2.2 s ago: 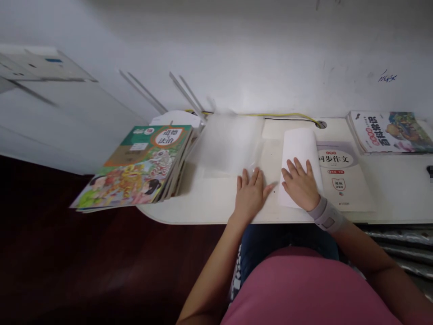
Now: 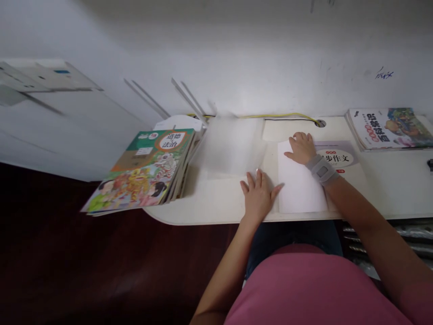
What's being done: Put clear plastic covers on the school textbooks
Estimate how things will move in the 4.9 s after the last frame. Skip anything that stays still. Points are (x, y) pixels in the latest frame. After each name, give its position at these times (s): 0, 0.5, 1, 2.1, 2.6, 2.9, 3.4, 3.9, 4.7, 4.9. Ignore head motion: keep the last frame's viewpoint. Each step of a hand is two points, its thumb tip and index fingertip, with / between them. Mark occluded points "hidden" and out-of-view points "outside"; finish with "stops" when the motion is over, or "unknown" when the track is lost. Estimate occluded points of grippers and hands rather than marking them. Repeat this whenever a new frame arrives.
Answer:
yellow and blue composition book: (319, 176) (319, 177) (318, 177) (314, 177) (313, 178) (312, 181) (333, 164) (327, 174) (309, 173) (308, 170)
clear plastic book cover: (271, 175) (269, 175) (267, 177) (261, 179) (256, 180) (256, 183) (330, 167) (327, 174) (309, 173) (308, 170)
left hand: (279, 187)/(263, 174) (273, 194)/(266, 177) (255, 194)/(257, 175) (244, 194)/(242, 176) (241, 191)/(240, 182) (246, 191)/(246, 186) (309, 174)/(305, 159) (309, 150)/(302, 148) (287, 144)/(287, 135) (305, 150)/(302, 141)
right hand: (286, 152)/(291, 143) (297, 159)/(299, 141) (299, 171)/(300, 154) (293, 179)/(297, 157) (286, 184)/(296, 162) (282, 209)/(285, 181) (332, 194)/(325, 181) (368, 160)/(364, 161) (342, 149)/(338, 146) (337, 145)/(334, 142)

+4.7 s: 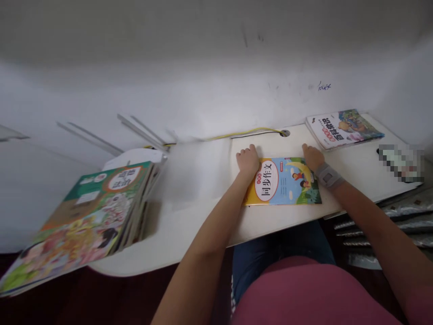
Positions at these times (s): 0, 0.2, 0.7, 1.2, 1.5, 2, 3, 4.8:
yellow and blue composition book: (283, 181) (282, 179) (279, 180) (279, 178) (280, 177) (279, 176) (281, 178) (287, 131)
clear plastic book cover: (283, 181) (282, 179) (279, 180) (279, 178) (280, 177) (279, 176) (281, 178) (287, 131)
left hand: (256, 158)/(255, 150) (272, 162)/(270, 153) (279, 168)/(275, 157) (254, 163)/(248, 155) (252, 158)/(250, 151) (255, 162)/(251, 158) (261, 160)/(261, 154) (250, 146)/(246, 144)
right hand: (308, 153)/(305, 151) (303, 150)/(300, 148) (278, 167)/(278, 158) (295, 159)/(296, 156) (294, 160)/(296, 156) (299, 156)/(297, 151) (295, 152)/(294, 147) (298, 161)/(294, 158)

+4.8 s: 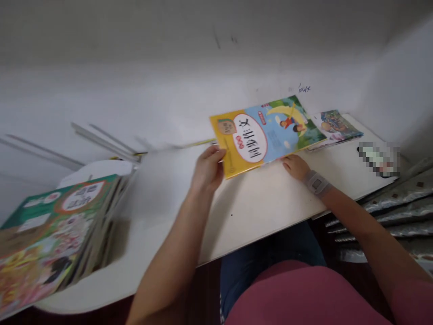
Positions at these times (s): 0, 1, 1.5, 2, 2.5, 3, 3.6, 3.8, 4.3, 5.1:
yellow and blue composition book: (265, 135) (309, 129) (322, 127) stops
clear plastic book cover: (265, 135) (309, 129) (322, 127) stops
clear plastic book cover: (169, 185) (169, 185) (169, 185) (173, 180) (180, 179) (225, 154) (254, 196) (247, 196) (243, 194) (264, 208)
green illustrated textbook: (47, 237) (47, 237) (47, 237) (47, 237) (47, 237) (47, 237) (47, 237) (47, 237) (15, 262) (187, 168)
right hand: (283, 164)/(279, 160) (281, 163)/(280, 162) (285, 163)/(280, 159) (286, 164)/(281, 160) (278, 170)/(275, 159) (280, 178)/(277, 159) (291, 214)/(284, 198) (280, 211)/(273, 198) (274, 217)/(267, 205) (283, 201)/(279, 189)

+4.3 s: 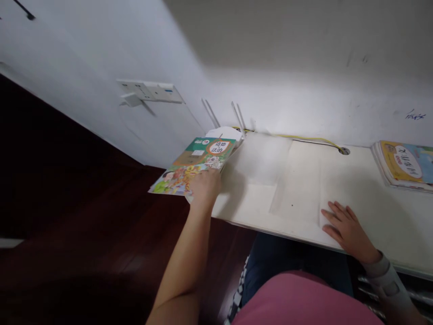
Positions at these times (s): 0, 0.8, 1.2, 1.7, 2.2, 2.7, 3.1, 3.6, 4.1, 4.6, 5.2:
clear plastic book cover: (304, 191) (318, 213) (318, 213) (297, 192) (283, 175) (284, 187) (289, 179) (289, 183) (299, 187) (275, 193) (274, 194)
green illustrated textbook: (196, 165) (302, 153) (311, 190) (311, 189) (312, 187) (312, 186) (318, 192) (319, 192) (325, 197) (310, 190) (302, 189)
left hand: (214, 176)/(211, 175) (281, 156)/(284, 146) (290, 185)/(294, 181) (275, 189)/(271, 179) (273, 183)/(273, 171) (280, 187)/(275, 171) (287, 185)/(284, 166) (284, 191)/(279, 168) (303, 188)/(314, 177) (262, 180)/(261, 169) (261, 189)/(267, 179)
right hand: (326, 227)/(323, 213) (341, 219)/(340, 205) (341, 217)/(341, 201) (305, 223)/(308, 210) (325, 216)/(320, 207) (310, 218)/(304, 211) (322, 225)/(314, 218) (322, 225)/(314, 218) (328, 231)/(321, 224) (311, 218)/(306, 212) (302, 223)/(296, 218)

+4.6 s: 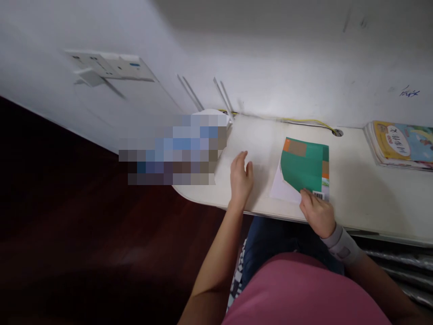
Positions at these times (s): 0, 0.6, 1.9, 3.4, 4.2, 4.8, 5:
clear plastic book cover: (267, 176) (266, 178) (271, 174) (325, 178) (328, 177) stops
green illustrated textbook: (303, 172) (295, 171) (280, 170) (294, 170) stops
left hand: (253, 164)/(251, 152) (253, 173)/(259, 163) (253, 174)/(253, 170) (324, 194)/(333, 183) (332, 194)/(336, 184) (337, 199)/(341, 191) (338, 198)/(342, 190)
right hand: (304, 199)/(299, 193) (295, 203)/(289, 199) (296, 185)/(299, 165) (335, 204)/(336, 187) (338, 204)/(340, 185) (338, 205)/(343, 183) (338, 205)/(343, 183)

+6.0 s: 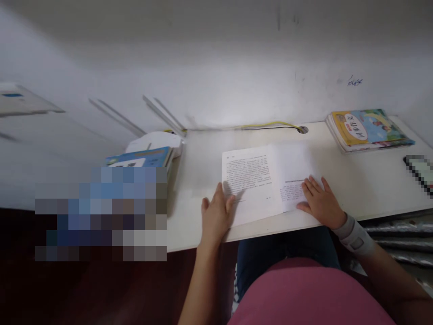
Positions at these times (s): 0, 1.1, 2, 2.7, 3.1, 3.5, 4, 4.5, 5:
clear plastic book cover: (301, 176) (278, 184) (276, 185) (243, 188) (257, 182) (272, 169) (255, 180) (253, 185) (255, 182)
green illustrated textbook: (273, 181) (279, 184) (283, 183) (282, 183) (286, 178) (318, 170) (314, 175) (310, 177) (303, 175)
left hand: (231, 197)/(222, 185) (232, 198)/(230, 188) (232, 198)/(230, 188) (222, 197)/(218, 197) (252, 154)/(245, 161) (263, 154)/(257, 158) (224, 196)/(224, 198) (222, 197)/(219, 189) (254, 202)/(251, 190)
right hand: (298, 205)/(301, 186) (282, 206)/(282, 180) (288, 200)/(288, 180) (280, 217)/(279, 192) (309, 173)/(293, 158) (343, 162)/(328, 159) (333, 172)/(334, 167) (315, 174)/(309, 156) (265, 182)/(258, 173)

